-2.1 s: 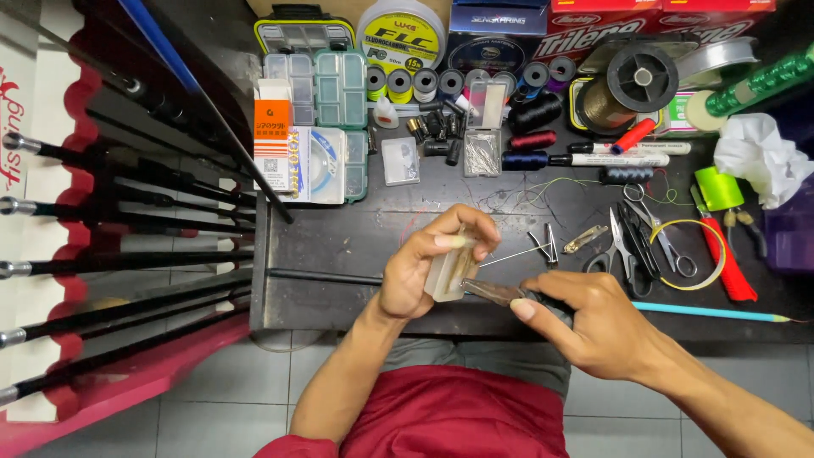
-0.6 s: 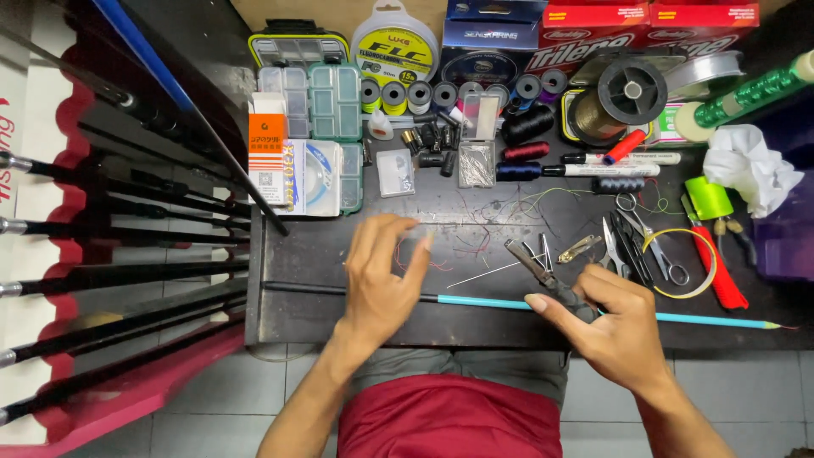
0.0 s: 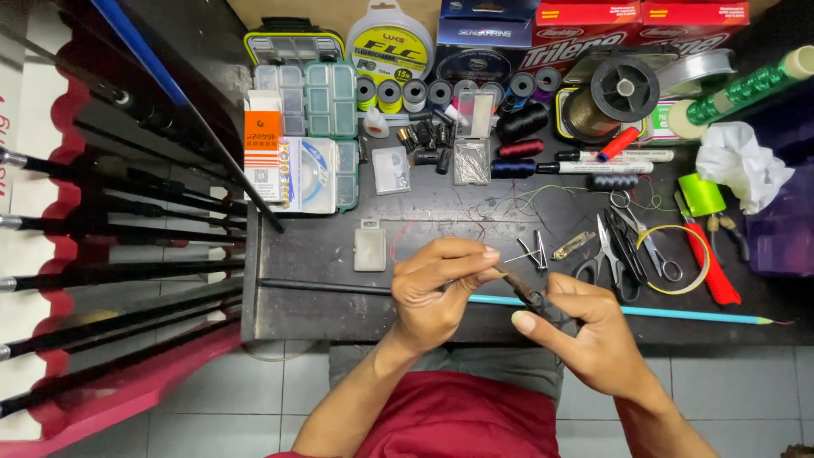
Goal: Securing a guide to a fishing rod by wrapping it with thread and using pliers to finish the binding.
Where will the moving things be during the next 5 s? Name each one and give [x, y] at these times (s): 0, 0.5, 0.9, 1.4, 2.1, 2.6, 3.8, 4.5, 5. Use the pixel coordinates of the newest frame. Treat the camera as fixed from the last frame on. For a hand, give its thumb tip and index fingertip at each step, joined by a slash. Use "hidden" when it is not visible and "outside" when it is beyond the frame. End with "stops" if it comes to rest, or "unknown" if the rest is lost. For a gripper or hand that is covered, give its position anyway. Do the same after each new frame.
rusty pliers with black handles: [539, 303] [539, 309] [540, 303] [541, 306] [539, 306] [541, 308] [637, 199] [625, 189] [636, 201]
left hand: [495, 269]/[492, 261] [476, 292]/[474, 285] [479, 277]/[476, 272] [477, 287]/[476, 278] [479, 286]/[479, 280] [480, 291]/[478, 283] [406, 217]/[421, 218] [495, 292]/[485, 272] [483, 300]/[492, 294]
right hand: [518, 318]/[569, 340] [508, 323]/[554, 334] [524, 298]/[578, 337] [519, 302]/[575, 339] [519, 310]/[566, 336] [514, 318]/[559, 336] [615, 207]/[646, 231] [614, 202]/[635, 198] [690, 243]/[696, 243]

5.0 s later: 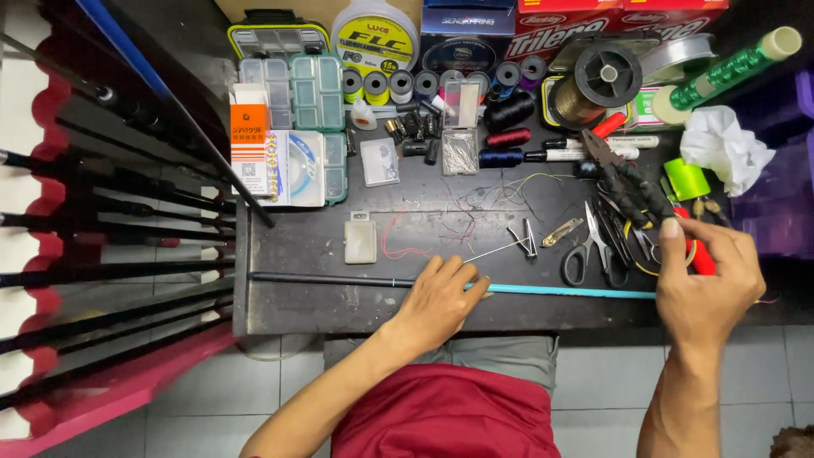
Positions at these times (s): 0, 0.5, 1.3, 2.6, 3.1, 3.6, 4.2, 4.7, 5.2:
light blue and black fishing rod: [511, 289] [507, 309] [408, 368] [379, 342] [391, 331] [397, 335] [393, 356] [375, 377] [356, 397]
left hand: [475, 286]/[483, 279] [486, 308]/[475, 309] [359, 408]/[363, 395] [348, 374]/[349, 359] [357, 359]/[359, 346] [368, 362]/[367, 348] [428, 326]/[457, 298] [411, 338]/[435, 316] [394, 368]/[410, 337]
right hand: [676, 222]/[682, 221] [771, 303]/[771, 299] [530, 278]/[505, 278] [549, 193]/[533, 181] [572, 183]/[551, 168] [575, 188]/[559, 185] [569, 210]/[554, 208] [548, 228]/[532, 213] [555, 228]/[541, 204]

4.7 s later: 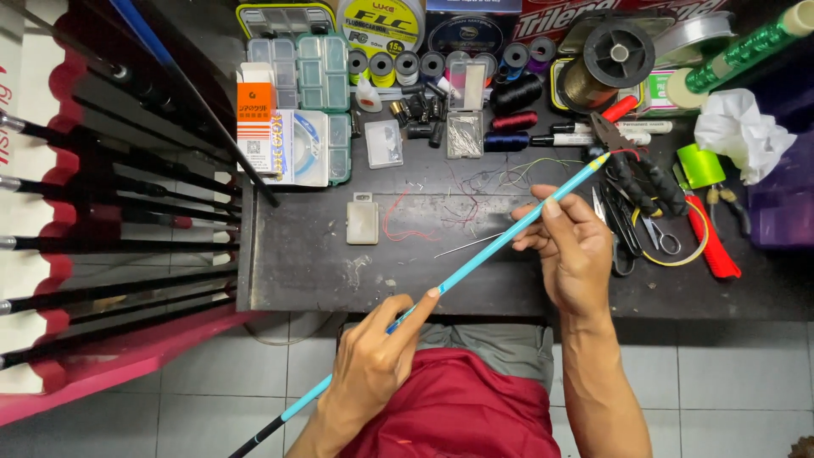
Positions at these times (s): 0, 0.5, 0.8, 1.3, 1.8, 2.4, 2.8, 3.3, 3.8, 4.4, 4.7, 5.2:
light blue and black fishing rod: [369, 349] [348, 366] [349, 381] [366, 399] [375, 411] [385, 419] [385, 418] [371, 397] [388, 396] [492, 324] [567, 286] [491, 201]
left hand: [408, 315]/[431, 291] [389, 343]/[405, 312] [392, 356]/[403, 327] [395, 373]/[410, 344] [401, 381]/[418, 353] [405, 392]/[420, 367] [405, 391]/[419, 365] [415, 376]/[427, 350] [459, 379]/[495, 362] [595, 411]/[603, 393] [594, 422]/[589, 398] [580, 425]/[576, 399]
right hand: [549, 207]/[535, 193] [557, 207]/[544, 184] [552, 204]/[534, 191] [531, 210]/[513, 207] [528, 211]/[513, 212] [519, 208]/[506, 210] [521, 209]/[506, 207] [520, 247]/[494, 244] [582, 349]/[538, 357] [744, 411]/[678, 389] [813, 434]/[780, 409] [705, 400]/[651, 336]

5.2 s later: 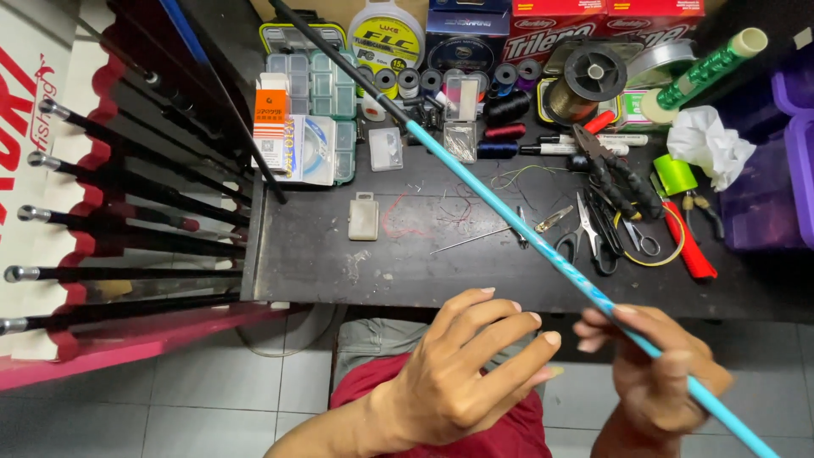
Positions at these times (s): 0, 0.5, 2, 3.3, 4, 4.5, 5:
light blue and black fishing rod: [481, 190] [411, 187] [391, 223] [266, 327] [174, 425] [149, 404] [139, 397]
left hand: [553, 365]/[549, 341] [580, 419]/[578, 398] outside outside unknown
right hand: [671, 360]/[625, 311] [552, 339]/[521, 302] [453, 313]/[453, 277] [336, 323]/[349, 297] [367, 391]/[389, 381] [374, 390]/[386, 379] [369, 378]/[389, 368]

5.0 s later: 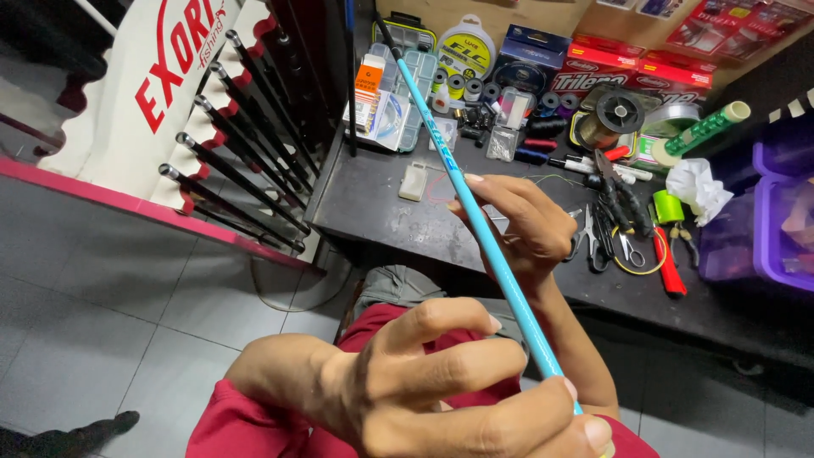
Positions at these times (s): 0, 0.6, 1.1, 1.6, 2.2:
light blue and black fishing rod: [420, 100] [422, 100] [427, 101] [434, 103] [459, 109]
left hand: [572, 414]/[599, 416] [562, 409]/[614, 406] [575, 386]/[634, 393] [588, 388]/[643, 400] [692, 403]/[666, 406]
right hand: [450, 200]/[471, 183] [451, 192]/[473, 173] [453, 182]/[474, 165] [455, 180]/[478, 160] [469, 165]/[469, 136]

